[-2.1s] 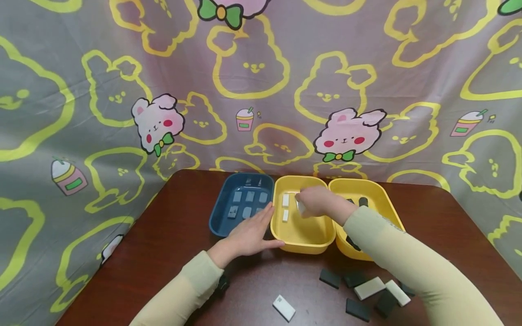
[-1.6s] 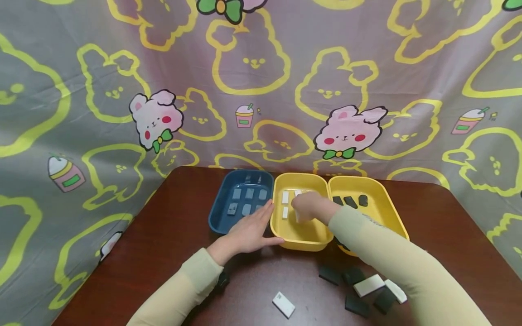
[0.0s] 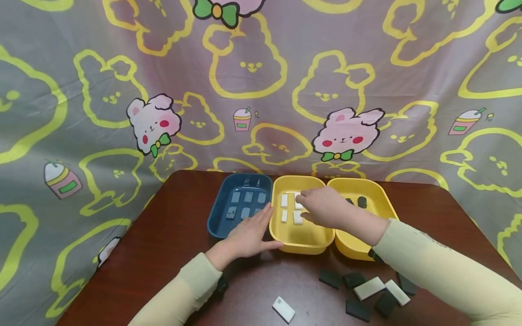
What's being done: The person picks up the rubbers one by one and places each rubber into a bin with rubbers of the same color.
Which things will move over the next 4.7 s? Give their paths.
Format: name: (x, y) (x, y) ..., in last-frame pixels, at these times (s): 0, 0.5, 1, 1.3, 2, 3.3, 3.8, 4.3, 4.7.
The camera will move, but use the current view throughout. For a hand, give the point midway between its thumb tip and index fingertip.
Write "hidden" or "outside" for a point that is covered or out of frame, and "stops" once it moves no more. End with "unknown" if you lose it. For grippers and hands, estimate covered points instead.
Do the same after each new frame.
white rubber with small logo: (283, 309) (283, 309) (283, 309) (282, 312) (284, 311) (322, 210) (314, 222) hidden hidden
right hand: (302, 213) (278, 271) (273, 312) (278, 314) (279, 313) (318, 215) (313, 223) stops

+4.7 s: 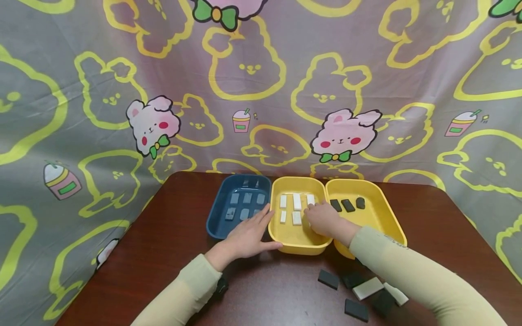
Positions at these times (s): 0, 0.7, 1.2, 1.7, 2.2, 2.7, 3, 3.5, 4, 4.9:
right hand: (311, 220) (312, 221) (343, 247) (362, 283) (360, 287) (365, 286) (366, 288) (365, 299) (365, 296) (374, 287)

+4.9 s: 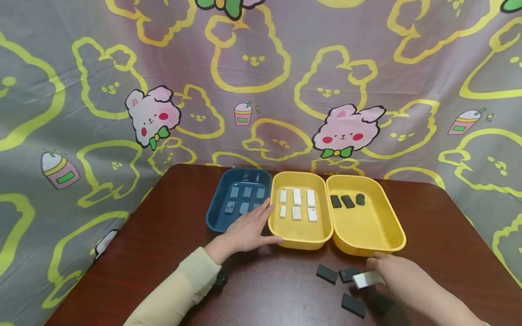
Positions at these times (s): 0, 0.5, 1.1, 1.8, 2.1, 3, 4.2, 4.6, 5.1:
long white rubber: (368, 279) (345, 240) (293, 216) (283, 226) stops
right hand: (374, 283) (349, 250) (301, 225) (287, 230) (285, 233) (285, 234) (326, 224) (378, 238) (386, 290)

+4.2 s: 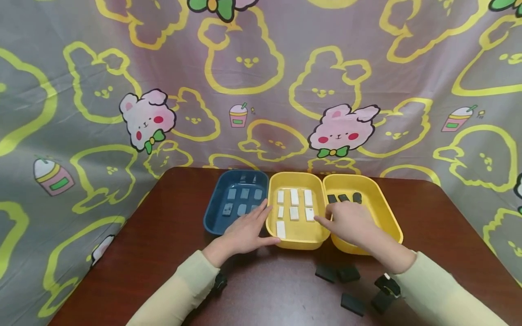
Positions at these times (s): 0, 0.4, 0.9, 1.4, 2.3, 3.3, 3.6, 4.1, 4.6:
long white rubber: (391, 285) (391, 285) (391, 285) (389, 287) (393, 286) (320, 227) (307, 216) (292, 211) (292, 229)
right hand: (323, 224) (375, 236) (384, 288) (380, 291) (380, 293) (318, 230) (304, 220) (289, 216) (295, 230)

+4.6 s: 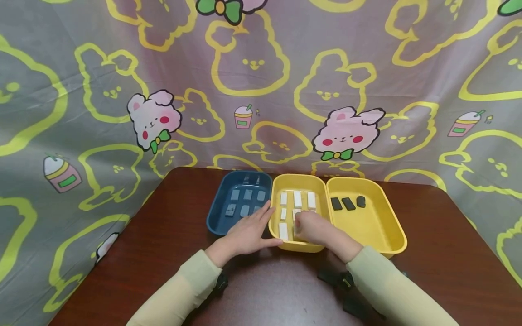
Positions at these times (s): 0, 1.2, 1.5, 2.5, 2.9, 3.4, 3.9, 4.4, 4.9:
black rubber: (327, 276) (327, 276) (327, 276) (327, 276) (326, 279) (328, 280) (347, 247) (360, 215) (348, 213)
right hand: (298, 232) (321, 235) (344, 241) (322, 276) (322, 277) (328, 282) (342, 253) (359, 221) (346, 215)

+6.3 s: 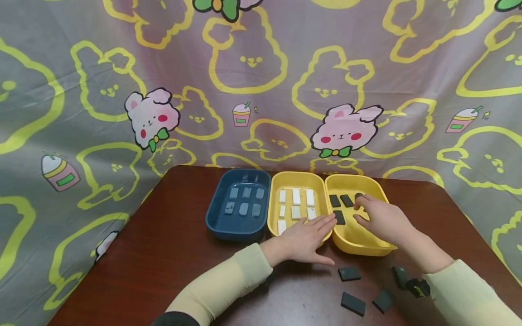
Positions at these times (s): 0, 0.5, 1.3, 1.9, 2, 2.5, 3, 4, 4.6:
black rubber with small logo: (349, 273) (349, 273) (343, 270) (346, 270) (350, 268) (360, 250) (364, 220) (353, 217) (355, 217)
right hand: (356, 218) (358, 256) (343, 277) (344, 277) (346, 276) (355, 258) (364, 227) (355, 219) (356, 218)

